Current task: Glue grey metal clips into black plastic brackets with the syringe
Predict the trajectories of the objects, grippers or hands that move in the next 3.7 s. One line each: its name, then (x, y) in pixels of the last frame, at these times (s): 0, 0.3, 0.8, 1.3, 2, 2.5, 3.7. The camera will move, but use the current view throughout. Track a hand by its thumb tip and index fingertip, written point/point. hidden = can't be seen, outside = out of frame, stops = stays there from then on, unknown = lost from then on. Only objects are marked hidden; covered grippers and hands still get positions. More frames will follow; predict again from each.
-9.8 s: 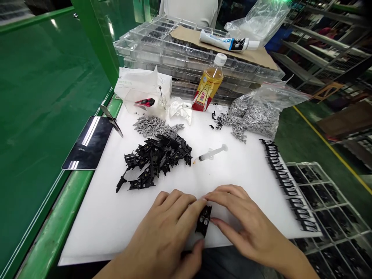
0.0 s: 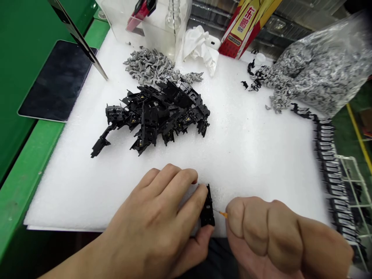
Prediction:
right hand: (341, 265)/outside (342, 254)/(301, 274) unknown

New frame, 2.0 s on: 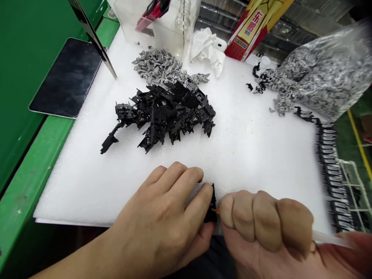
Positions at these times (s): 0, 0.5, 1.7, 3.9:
syringe with orange tip: (273, 225) (274, 229) (273, 232) (291, 94)
right hand: (352, 222)/(299, 252) outside/(297, 260) (357, 231)/(300, 264) (352, 67)/(291, 85)

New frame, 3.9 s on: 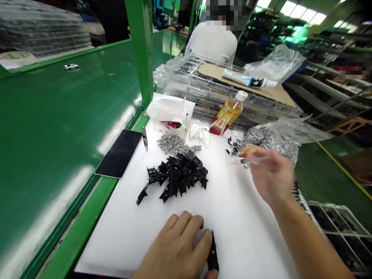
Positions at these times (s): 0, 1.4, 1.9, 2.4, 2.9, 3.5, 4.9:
syringe with orange tip: (255, 160) hidden (244, 161) (244, 161) (244, 161) (244, 161) (271, 277)
black plastic bracket: (213, 252) (211, 242) (213, 251) (214, 250) (215, 250) (213, 249) (217, 249)
small grey metal clip: hidden (188, 148) (228, 226) (218, 250) (217, 251) (215, 250) (219, 248)
left hand: (216, 268)/(209, 239) (207, 240)/(203, 235) (212, 259)/(211, 234) (211, 262)/(213, 239) (212, 260)/(213, 242) (209, 262)/(213, 240) (218, 262)/(215, 236)
right hand: (263, 164)/(245, 165) (190, 146)/(191, 151) (235, 230)/(231, 229) (228, 252)/(220, 263) (224, 250)/(220, 264) (237, 162)/(251, 146) (323, 278)/outside

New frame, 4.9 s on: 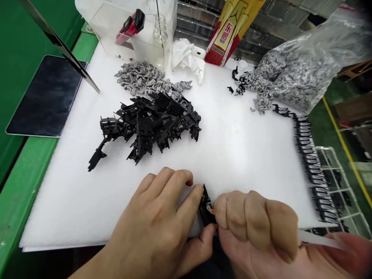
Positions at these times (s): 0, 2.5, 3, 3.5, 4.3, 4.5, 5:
syringe with orange tip: (267, 226) hidden hidden (246, 79) stops
small grey metal clip: hidden (248, 103) (245, 110) (222, 165) (204, 230) (199, 217) (199, 215)
right hand: outside/(286, 252) (248, 106)/(249, 105) (246, 110)/(245, 113) (232, 168)/(222, 168) (227, 227)/(216, 238) (217, 220)/(206, 229) (218, 215)/(210, 217)

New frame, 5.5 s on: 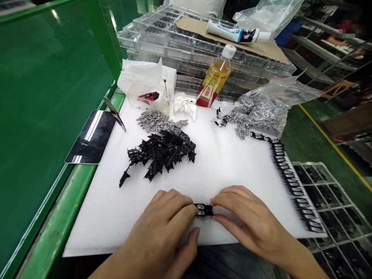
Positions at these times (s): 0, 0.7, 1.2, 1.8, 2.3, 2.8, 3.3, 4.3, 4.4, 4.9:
left hand: (191, 222)/(205, 212) (192, 214)/(204, 207) (195, 219)/(204, 211) (194, 222)/(203, 210) (194, 223)/(203, 212) (194, 223)/(206, 215) (195, 223)/(205, 214) (189, 214)/(204, 211) (189, 216)/(205, 210) (194, 221)/(204, 211)
right hand: (219, 217)/(210, 204) (215, 213)/(203, 203) (216, 216)/(206, 206) (216, 217)/(205, 207) (216, 214)/(204, 205) (220, 221)/(207, 215) (215, 218)/(209, 208) (218, 214)/(209, 203) (219, 214)/(207, 204) (218, 214)/(205, 206)

